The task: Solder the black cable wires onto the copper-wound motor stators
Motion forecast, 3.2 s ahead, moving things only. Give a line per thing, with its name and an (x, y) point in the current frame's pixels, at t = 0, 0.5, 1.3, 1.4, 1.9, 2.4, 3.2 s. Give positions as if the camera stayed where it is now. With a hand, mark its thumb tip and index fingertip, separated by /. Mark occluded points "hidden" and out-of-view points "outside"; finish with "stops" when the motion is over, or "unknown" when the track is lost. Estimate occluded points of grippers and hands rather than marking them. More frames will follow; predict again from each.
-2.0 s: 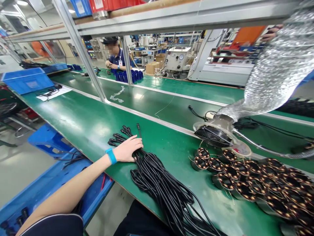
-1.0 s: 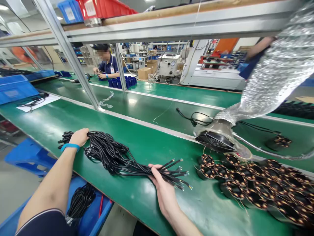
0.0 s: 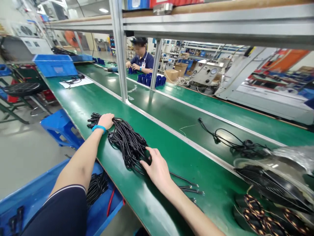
single coiled black cable: hidden hidden (140, 122) (142, 120) (148, 129) stops
right hand: (144, 160)/(146, 148) (136, 132)/(142, 128) (144, 128)/(142, 124) (146, 127)/(145, 124) (157, 148)/(162, 131) (182, 158)/(177, 143) (135, 141)/(135, 130)

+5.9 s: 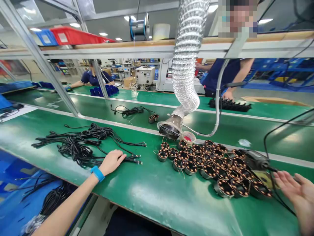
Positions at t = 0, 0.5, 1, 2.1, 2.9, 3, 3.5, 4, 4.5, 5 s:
soldering iron: (271, 170) (280, 180) (294, 197) (170, 168) (163, 165) stops
left hand: (126, 155)/(123, 160) (131, 132)/(134, 132) (135, 125)/(132, 128) (161, 158)/(160, 159) (154, 154)/(152, 157) (155, 154)/(153, 157) (155, 153)/(154, 158) (155, 150)/(157, 152) (157, 153)/(155, 158) (152, 162)/(152, 165)

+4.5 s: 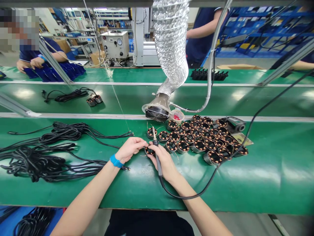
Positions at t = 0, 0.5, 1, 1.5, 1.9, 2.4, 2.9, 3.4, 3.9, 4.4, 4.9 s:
soldering iron: (157, 152) (158, 152) (159, 152) (158, 152) (157, 153) (156, 151) (154, 150) (149, 146) (141, 141) (136, 140) (136, 139)
copper-wound motor stator: (150, 149) (150, 150) (150, 149) (149, 148) (148, 149) (147, 149) (146, 149) (142, 145) (135, 141) (130, 140) (129, 140)
left hand: (147, 142)/(146, 147) (144, 155)/(144, 156) (128, 138)/(130, 139) (112, 150)/(113, 150) (114, 156)/(114, 157) (83, 141)/(90, 143) (97, 151)/(100, 151) (126, 145)/(126, 146) (123, 153)/(124, 153) (122, 142)/(125, 141) (122, 140)/(125, 143)
right hand: (150, 155)/(147, 147) (150, 155)/(149, 147) (150, 154)/(149, 146) (150, 154)/(150, 146) (148, 153)/(149, 145) (146, 153)/(147, 144) (146, 152)/(146, 144) (142, 149)/(140, 142) (135, 145)/(132, 138) (126, 142)/(126, 135) (125, 140)/(128, 133)

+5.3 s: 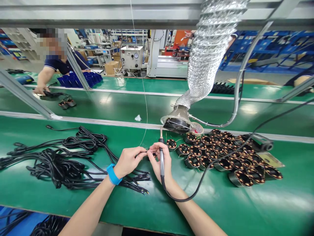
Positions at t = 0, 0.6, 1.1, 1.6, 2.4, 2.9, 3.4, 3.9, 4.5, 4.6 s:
soldering iron: (162, 153) (156, 157) (158, 154) (165, 156) (171, 164) (173, 158) stops
left hand: (146, 153)/(147, 154) (147, 154)/(146, 154) (145, 154)/(144, 157) (142, 148)/(142, 151) stops
right hand: (149, 152)/(154, 145) (144, 158)/(146, 150) (150, 153)/(150, 147) (159, 149)/(160, 139) (159, 153)/(152, 153) (164, 149)/(157, 148) (162, 150)/(154, 149) (165, 150)/(157, 149) stops

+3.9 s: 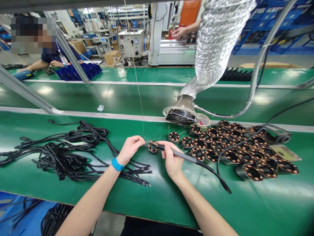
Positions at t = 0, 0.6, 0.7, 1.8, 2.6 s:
soldering iron: (175, 152) (175, 152) (174, 152) (154, 147) (174, 159)
right hand: (167, 144)/(158, 143) (167, 144)/(158, 143) (166, 144)/(158, 141) (149, 146)/(144, 137) (163, 151)/(155, 151)

